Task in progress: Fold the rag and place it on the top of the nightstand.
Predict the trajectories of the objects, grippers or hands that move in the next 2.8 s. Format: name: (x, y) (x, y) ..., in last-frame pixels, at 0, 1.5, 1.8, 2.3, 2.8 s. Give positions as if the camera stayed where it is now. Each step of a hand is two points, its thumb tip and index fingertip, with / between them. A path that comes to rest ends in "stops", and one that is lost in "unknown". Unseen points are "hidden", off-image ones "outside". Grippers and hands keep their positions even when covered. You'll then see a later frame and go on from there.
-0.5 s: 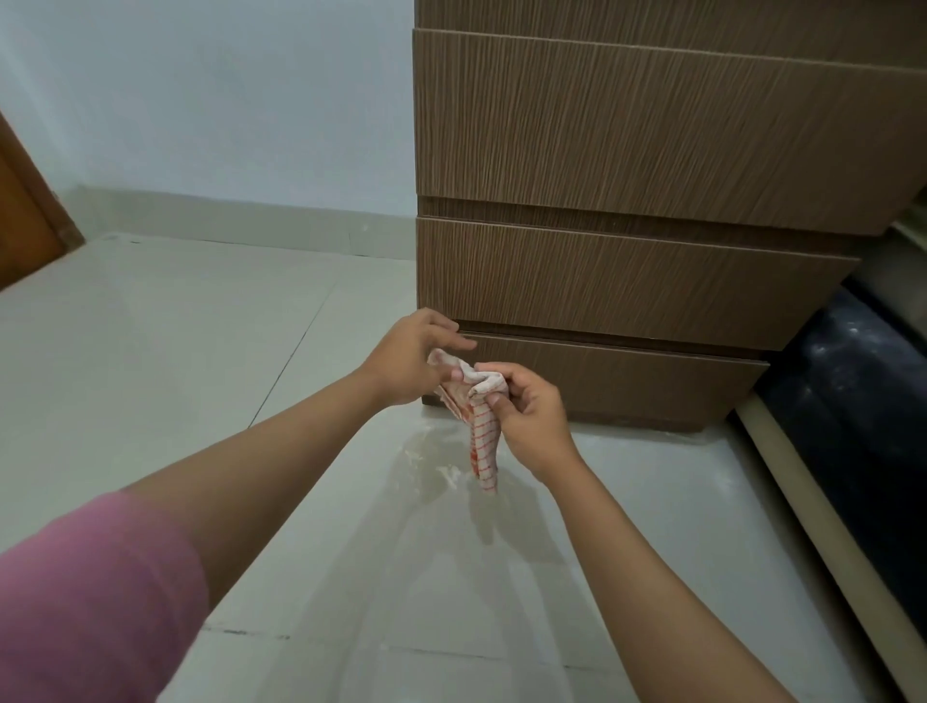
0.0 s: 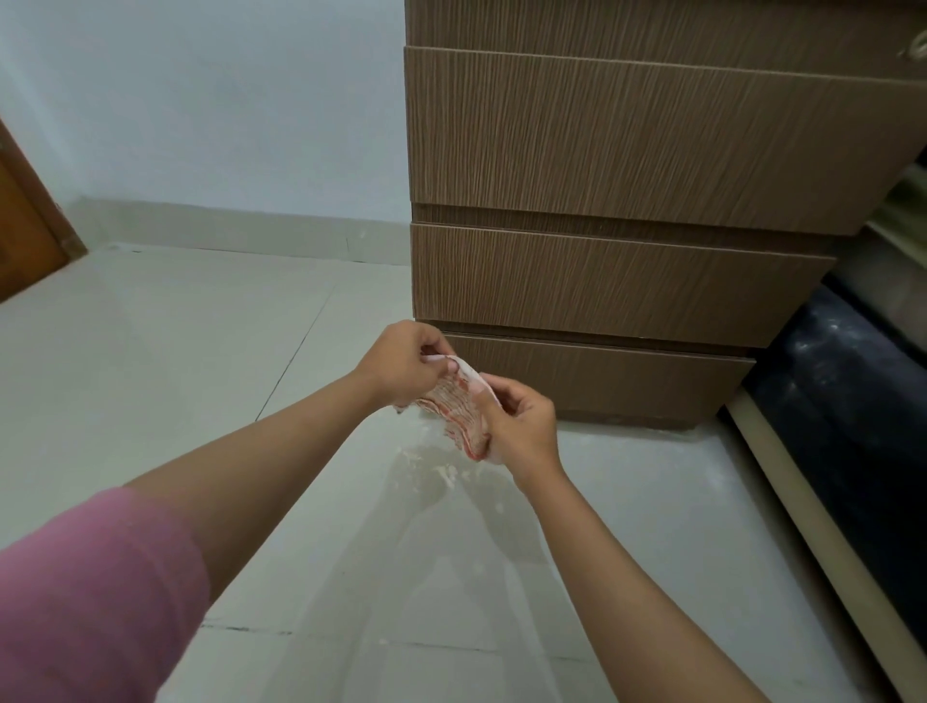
white rag with red checks: (459, 406) outside outside outside outside
left hand: (452, 360)/(454, 364) outside outside outside outside
right hand: (475, 386)/(472, 380) outside outside outside outside

